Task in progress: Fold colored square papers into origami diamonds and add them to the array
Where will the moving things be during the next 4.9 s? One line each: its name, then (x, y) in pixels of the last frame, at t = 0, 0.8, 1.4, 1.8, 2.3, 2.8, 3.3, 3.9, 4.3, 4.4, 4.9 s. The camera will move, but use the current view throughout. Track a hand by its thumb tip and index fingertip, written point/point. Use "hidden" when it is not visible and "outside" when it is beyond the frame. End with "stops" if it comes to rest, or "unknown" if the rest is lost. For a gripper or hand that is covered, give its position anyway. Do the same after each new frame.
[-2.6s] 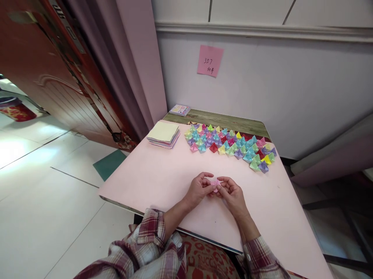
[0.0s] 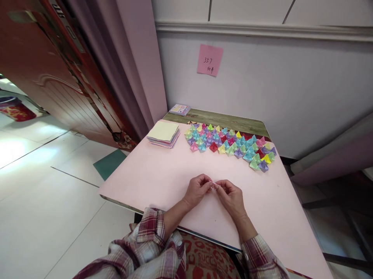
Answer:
left hand: (214, 183)/(212, 185) (205, 174)/(209, 177) (211, 185)/(211, 186) (214, 193)/(214, 192) (210, 186)/(212, 188) (202, 181)/(206, 182) (205, 187)/(208, 187) (207, 186)/(209, 185) (209, 182)/(210, 185) stops
right hand: (215, 186)/(215, 186) (215, 187)/(218, 176) (218, 187)/(215, 183) (217, 187)/(216, 187) (217, 187)/(214, 188) (220, 184)/(217, 183) (219, 187)/(217, 186) (218, 185)/(216, 187) (219, 188)/(216, 181) (220, 188)/(217, 182) (216, 186)/(214, 185)

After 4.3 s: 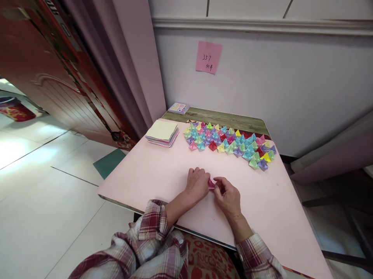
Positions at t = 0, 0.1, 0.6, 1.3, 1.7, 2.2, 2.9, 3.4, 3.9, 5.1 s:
pink origami diamond: (211, 185) (212, 185) (210, 185) (210, 183) (213, 185) (210, 184) (241, 164) (241, 159) stops
left hand: (207, 181)/(209, 184) (209, 182)/(210, 185) (208, 183)/(208, 185) (208, 182)/(209, 186) (210, 183)/(210, 183) (192, 170)/(195, 171) (191, 171)/(194, 173) (191, 171)/(193, 173) (190, 169)/(192, 169) (161, 135)/(162, 137)
right hand: (218, 187)/(215, 180) (219, 187)/(215, 181) (215, 186)/(212, 184) (213, 186)/(211, 185) (221, 183)/(218, 177) (220, 189)/(215, 183) (246, 171)/(244, 169) (247, 162)/(247, 160) (230, 176)/(229, 179) (227, 177)/(227, 181)

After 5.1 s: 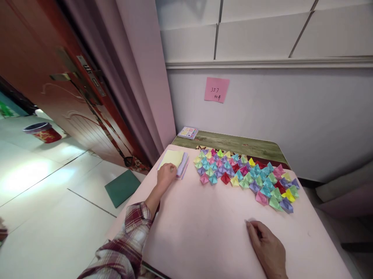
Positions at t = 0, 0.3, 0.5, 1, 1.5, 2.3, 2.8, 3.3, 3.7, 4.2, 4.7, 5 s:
pale yellow square paper: (172, 160) (193, 161) (224, 198) (224, 209) (223, 220) (223, 211) (220, 211) (222, 228) (231, 199) (222, 203) (226, 206) (223, 204)
left hand: (175, 168)/(175, 169) (192, 179)/(196, 179) (214, 209)/(216, 212) (211, 220)/(211, 202) (214, 222)/(217, 220) (218, 203)/(217, 200) (211, 195)/(225, 202) (229, 230)/(230, 222) (217, 197)/(218, 197) (226, 203)/(226, 203) (229, 209)/(228, 204) (228, 206)/(226, 203)
right hand: (250, 224)/(249, 227) (249, 224)/(249, 223) (248, 226)/(254, 210) (236, 224)/(232, 219) (243, 235)/(229, 219) (234, 215)/(233, 209) (211, 243)/(221, 215) (234, 210)/(233, 211) (241, 209)/(242, 210) (243, 223)/(237, 209) (244, 225)/(242, 208) (243, 213)/(239, 209)

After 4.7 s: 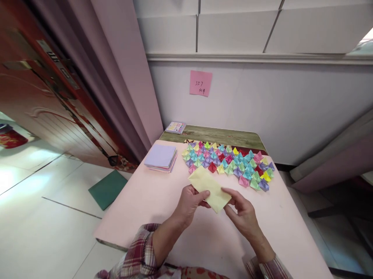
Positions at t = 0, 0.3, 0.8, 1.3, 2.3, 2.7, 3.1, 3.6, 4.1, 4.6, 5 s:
pale yellow square paper: (210, 190) (208, 189) (209, 191) (206, 186) (216, 195) (216, 197) (216, 202) (214, 211) (215, 197) (214, 196) (212, 194)
left hand: (211, 191)/(211, 188) (211, 189)/(209, 188) (210, 190)/(210, 202) (212, 192)/(213, 193) (210, 189)/(215, 196) (208, 186)/(216, 195) (216, 195)/(214, 203) (214, 192)/(210, 202) (213, 196)/(211, 202) (212, 196)/(214, 196) (211, 196)/(214, 196)
right hand: (226, 204)/(224, 190) (224, 194)/(222, 192) (224, 193)/(223, 198) (222, 195)/(223, 201) (222, 197)/(222, 207) (221, 198)/(224, 209) (221, 197)/(220, 208) (215, 204)/(217, 212) (221, 196)/(218, 199) (222, 201)/(223, 198) (222, 206)/(222, 197)

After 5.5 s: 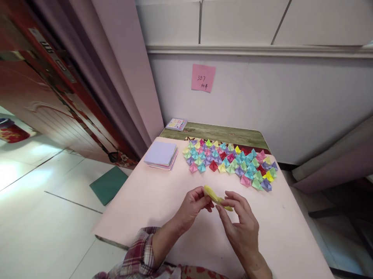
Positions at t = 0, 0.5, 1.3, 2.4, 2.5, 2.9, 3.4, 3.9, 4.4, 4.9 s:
pale yellow square paper: (214, 197) (212, 198) (210, 204) (210, 206) (210, 206) (210, 207) (214, 213) (214, 207) (209, 197) (211, 199)
left hand: (213, 196)/(214, 198) (213, 196)/(213, 201) (210, 201)/(209, 198) (209, 203)/(209, 197) (210, 203)/(209, 197) (210, 202)/(208, 198) (215, 206)/(215, 203) (212, 203)/(212, 200) (206, 193)/(205, 192) (208, 195)/(208, 194)
right hand: (222, 207)/(222, 204) (219, 207)/(214, 201) (214, 205)/(213, 202) (212, 208)/(212, 203) (212, 208)/(212, 204) (213, 209)/(212, 204) (218, 195)/(217, 197) (223, 192)/(219, 194) (217, 204)/(217, 200) (216, 205)/(217, 202)

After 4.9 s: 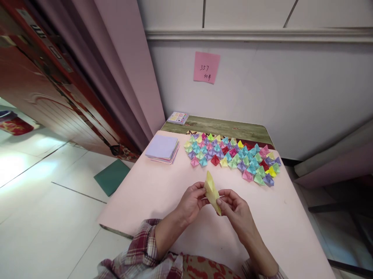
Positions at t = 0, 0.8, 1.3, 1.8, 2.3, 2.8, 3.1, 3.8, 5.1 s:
pale yellow square paper: (212, 193) (215, 194) (213, 196) (216, 197) (216, 198) (214, 205) (206, 202) (212, 199) (214, 197)
left hand: (209, 189)/(209, 189) (213, 188)/(213, 192) (211, 188)/(211, 192) (212, 189)/(211, 193) (211, 191)/(210, 195) (212, 194)/(210, 195) (208, 193)/(206, 189) (210, 191)/(207, 181) (214, 202)/(213, 191)
right hand: (218, 199)/(218, 196) (217, 199)/(217, 201) (219, 195)/(217, 195) (217, 195)/(217, 198) (218, 197)/(220, 184) (221, 199)/(214, 190) (215, 203)/(207, 200) (218, 194)/(220, 196) (222, 195)/(221, 195)

